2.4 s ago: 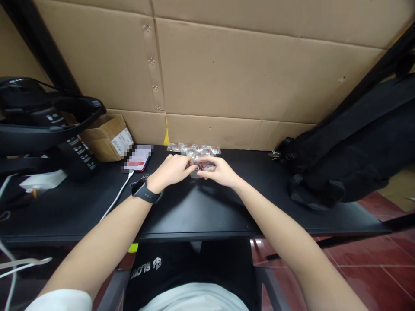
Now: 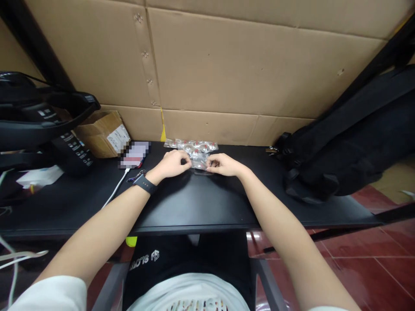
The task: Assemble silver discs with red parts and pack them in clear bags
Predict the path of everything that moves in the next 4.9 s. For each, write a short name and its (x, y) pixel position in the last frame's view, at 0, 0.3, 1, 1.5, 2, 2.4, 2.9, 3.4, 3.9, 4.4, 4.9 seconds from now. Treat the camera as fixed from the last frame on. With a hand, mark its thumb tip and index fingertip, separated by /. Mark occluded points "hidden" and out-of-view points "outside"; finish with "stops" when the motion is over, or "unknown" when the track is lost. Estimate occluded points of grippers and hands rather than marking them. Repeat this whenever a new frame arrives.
clear plastic bag: (199, 164) (198, 165) (196, 160) (195, 156) (178, 144) (169, 148) stops
silver disc with red part: (200, 161) (198, 161) (197, 159) (195, 156) (181, 145) (170, 148) stops
silver disc with red part: hidden hidden hidden hidden hidden hidden hidden (222, 162) (221, 165) (222, 157) (197, 153)
small red part: hidden hidden hidden hidden (172, 164) (172, 164) (172, 161) (173, 157) (174, 154) (183, 154) (191, 151)
left hand: (191, 164)/(191, 167) (188, 163)/(185, 167) (189, 164)/(195, 157) (190, 159)/(192, 150) (174, 148)/(170, 140) (166, 152)/(162, 146) (169, 156)/(170, 155) (172, 165)/(173, 167) (176, 155)/(177, 156) (187, 156)/(188, 155) (194, 153)/(194, 153)
right hand: (206, 170)/(208, 170) (207, 166)/(203, 161) (202, 167)/(199, 162) (202, 161)/(202, 155) (200, 163)/(200, 156) (203, 171)/(202, 166) (204, 175)/(201, 169) (221, 170)/(217, 163) (224, 173)/(214, 162) (220, 163)/(217, 155) (195, 162)/(197, 148)

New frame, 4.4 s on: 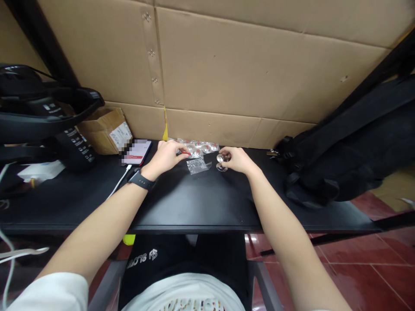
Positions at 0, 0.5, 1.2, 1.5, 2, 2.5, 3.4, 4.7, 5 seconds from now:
silver disc with red part: (223, 158) (199, 153) (199, 151) (209, 158) (213, 159) (215, 179) stops
silver disc with red part: (222, 168) (222, 168) (222, 168) (222, 168) (222, 168) (225, 168) (222, 166) (199, 151) (198, 152)
small red part: (185, 153) (194, 151) (198, 150) hidden hidden hidden hidden hidden hidden
small red part: hidden hidden hidden (169, 164) (169, 164) (172, 163) (178, 160) (195, 150) (197, 149)
left hand: (189, 155)/(190, 154) (196, 152)/(196, 153) (199, 150)/(198, 152) (206, 159)/(206, 159) (206, 161)/(208, 156) (190, 167)/(195, 159) (176, 161)/(176, 164) (200, 152)/(201, 153) (198, 152)/(198, 153)
right hand: (221, 164)/(219, 155) (197, 161)/(200, 147) (199, 156)/(201, 152) (208, 155)/(209, 162) (208, 163)/(211, 168) (214, 175)/(217, 177) (221, 172)/(217, 164) (196, 160)/(203, 150) (198, 156)/(202, 153)

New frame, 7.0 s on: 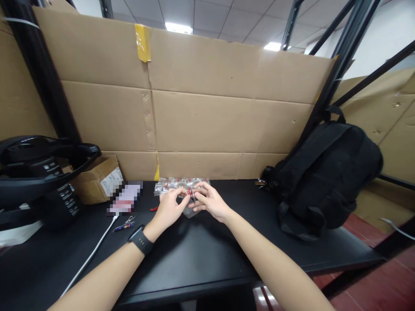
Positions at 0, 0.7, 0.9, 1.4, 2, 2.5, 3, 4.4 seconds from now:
clear plastic bag: (190, 212) (192, 207) (191, 208) (190, 210) (190, 207) (189, 200) (190, 200) (186, 193)
silver disc with red part: (193, 195) (206, 205) (203, 205) (192, 206) (190, 201) (189, 195) (190, 199) (187, 192)
small red part: (189, 193) (204, 205) (200, 204) hidden hidden hidden hidden hidden
left hand: (190, 195)/(190, 197) (190, 224)/(198, 215) (189, 226)/(197, 218) (186, 229)/(195, 221) (176, 211)/(184, 206) (181, 202)/(182, 208) (185, 207)/(188, 201) (184, 228)/(191, 211)
right hand: (195, 194)/(194, 191) (204, 216)/(205, 210) (198, 217)/(201, 208) (194, 211)/(195, 206) (196, 203)/(194, 201) (198, 203)/(200, 206) (196, 205)/(190, 200) (201, 214)/(203, 196)

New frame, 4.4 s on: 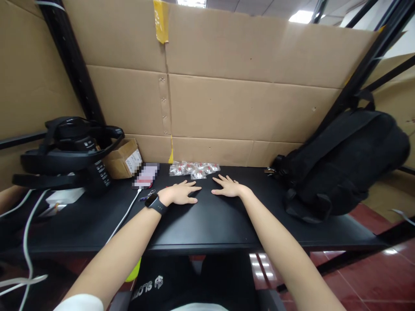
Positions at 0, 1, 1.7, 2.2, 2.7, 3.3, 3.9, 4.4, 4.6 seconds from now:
clear plastic bag: (198, 175) (198, 175) (198, 175) (206, 181) (234, 167) (241, 172) stops
silver disc with red part: (198, 174) (198, 174) (198, 174) (205, 184) (205, 189) (211, 192) stops
clear plastic bag: hidden hidden hidden hidden (198, 172) (197, 173) (211, 172) (209, 186) (208, 186)
silver disc with red part: hidden hidden hidden hidden hidden hidden (210, 172) (208, 182) (208, 185)
left hand: (197, 202)/(202, 190) (194, 186)/(195, 179) (188, 169)/(188, 171) (202, 190)/(204, 176) (201, 190)/(203, 183) (202, 191)/(203, 188) (202, 192)/(205, 189) (206, 184)/(206, 178) (206, 194)/(206, 183)
right hand: (211, 192)/(212, 178) (212, 192)/(213, 179) (208, 183)/(205, 172) (211, 173)/(209, 179) (242, 164)/(242, 164) (208, 180)/(199, 173) (216, 178)/(212, 176) (209, 173)/(208, 175) (209, 173)/(210, 173)

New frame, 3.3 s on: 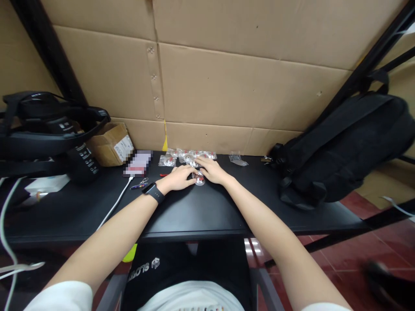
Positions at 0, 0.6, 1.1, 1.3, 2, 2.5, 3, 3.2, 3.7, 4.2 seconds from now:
clear plastic bag: (192, 162) (206, 161) (204, 175) (203, 176) (203, 164) (200, 161) (241, 153) (236, 160) stops
silver disc with red part: hidden (206, 161) (203, 171) (203, 174) (214, 196) stops
left hand: (196, 180)/(198, 177) (197, 181)/(200, 179) (201, 173)/(201, 167) (201, 183)/(201, 172) (198, 171)/(199, 172) (198, 169)/(197, 160) (196, 172)/(198, 170) (197, 172)/(199, 172) (198, 174)/(199, 176) (198, 176)/(199, 177)
right hand: (203, 169)/(194, 162) (211, 167)/(207, 165) (205, 162)/(204, 164) (204, 161)/(205, 161) (207, 167)/(207, 157) (209, 163)/(211, 153) (249, 159)/(250, 154) (244, 162)/(243, 161) (240, 168)/(235, 167) (244, 170)/(237, 164)

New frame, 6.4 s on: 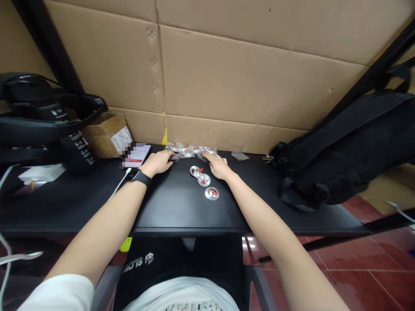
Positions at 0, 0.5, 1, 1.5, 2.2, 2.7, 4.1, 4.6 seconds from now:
clear plastic bag: (173, 157) (184, 165) (186, 166) (185, 164) (190, 153) hidden hidden hidden
silver disc with red part: (178, 159) (184, 161) (185, 163) (185, 172) (186, 179) stops
clear bag with silver disc: (209, 154) (214, 160) (221, 158) (219, 163) (213, 166) (206, 168) (203, 164) (201, 164)
left hand: (172, 163)/(175, 157) (183, 154)/(185, 154) (186, 153)/(187, 154) (188, 154)/(188, 157) (180, 147)/(185, 149) (201, 166)/(199, 150) (195, 171)/(200, 158) (195, 161)/(196, 162)
right hand: (210, 163)/(203, 155) (216, 165)/(210, 161) (223, 153)/(219, 145) (214, 158)/(219, 152) (210, 159)/(215, 158) (204, 163)/(210, 162) (209, 158)/(206, 153) (209, 155)/(205, 152)

